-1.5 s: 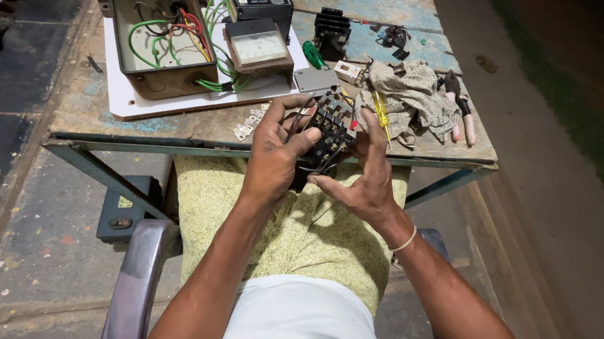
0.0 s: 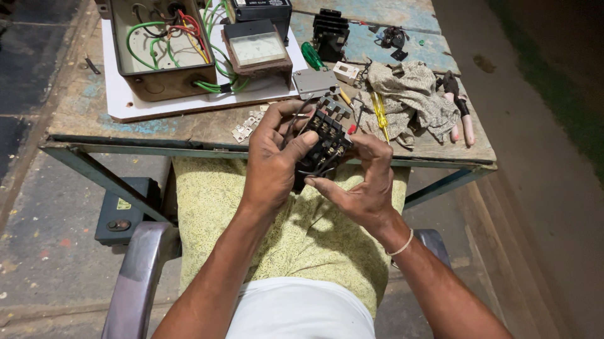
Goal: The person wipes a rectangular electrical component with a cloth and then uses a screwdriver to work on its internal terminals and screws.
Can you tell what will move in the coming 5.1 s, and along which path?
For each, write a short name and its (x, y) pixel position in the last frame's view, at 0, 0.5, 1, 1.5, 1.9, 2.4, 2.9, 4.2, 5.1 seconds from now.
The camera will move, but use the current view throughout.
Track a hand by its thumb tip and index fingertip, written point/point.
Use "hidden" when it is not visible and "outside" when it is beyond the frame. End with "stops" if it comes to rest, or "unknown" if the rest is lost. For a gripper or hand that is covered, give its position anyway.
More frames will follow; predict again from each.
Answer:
black rectangular electrical contactor with wires and red button: (323, 141) (328, 138) (357, 124) (357, 127) (361, 125) (362, 126) (359, 127) (359, 125) (334, 130)
left hand: (317, 135)/(307, 108) (321, 137)/(310, 109) (340, 163)/(327, 121) (355, 159)/(340, 128) (356, 159)/(338, 132) (354, 161)/(344, 139) (351, 159)/(339, 143) (354, 160)/(342, 138) (332, 161)/(319, 114)
right hand: (309, 185)/(354, 135) (308, 189)/(355, 120) (332, 160)/(390, 105) (326, 163)/(390, 114) (326, 162)/(395, 114) (327, 162)/(397, 117) (329, 161)/(398, 116) (327, 163)/(404, 115) (344, 160)/(377, 115)

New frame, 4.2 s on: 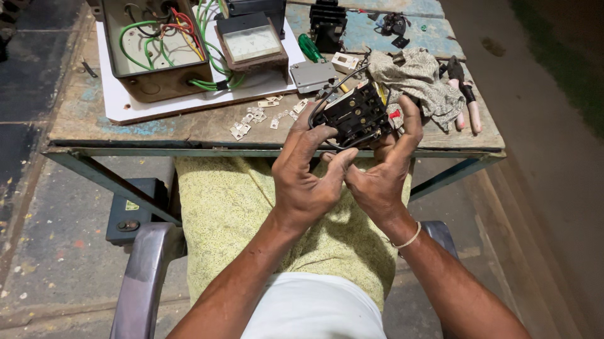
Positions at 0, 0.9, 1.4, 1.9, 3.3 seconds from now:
black rectangular electrical contactor with wires and red button: (357, 116) (331, 122) (321, 124) stops
left hand: (351, 153)/(339, 130) (329, 154)/(316, 105) (329, 156)/(304, 108) (327, 156)/(301, 107) (335, 151)/(314, 118)
right hand: (325, 156)/(404, 103) (341, 152)/(375, 104) (348, 145)/(355, 129) (348, 146)/(352, 131) (343, 139)/(344, 120)

